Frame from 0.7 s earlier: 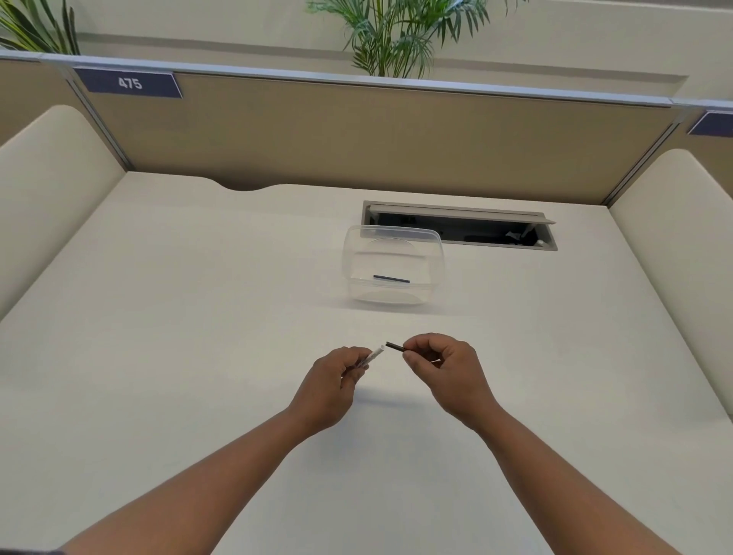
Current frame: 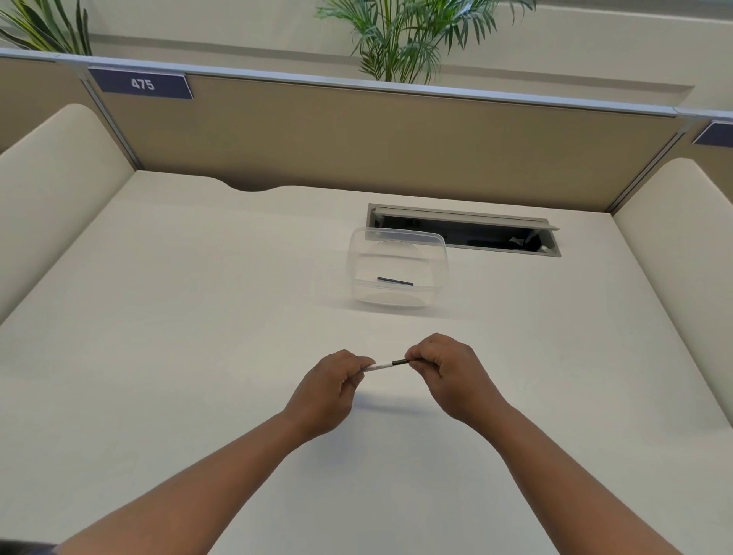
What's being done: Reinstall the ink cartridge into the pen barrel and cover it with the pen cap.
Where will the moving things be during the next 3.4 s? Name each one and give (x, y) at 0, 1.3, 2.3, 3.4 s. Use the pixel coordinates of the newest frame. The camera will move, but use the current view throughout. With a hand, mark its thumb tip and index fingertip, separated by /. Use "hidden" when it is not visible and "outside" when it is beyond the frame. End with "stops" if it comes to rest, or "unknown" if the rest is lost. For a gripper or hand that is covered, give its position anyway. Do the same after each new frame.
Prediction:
white pen barrel: (374, 367) (387, 370) (401, 375) (389, 355)
black pen cap: (402, 362) (406, 365) hidden (433, 359)
left hand: (357, 372)/(372, 362) (379, 368)/(379, 387) (384, 363)/(384, 364) (347, 355)/(355, 352)
right hand: (418, 360)/(408, 361) (409, 370)/(420, 361) (420, 380)/(436, 370) (432, 365)/(422, 358)

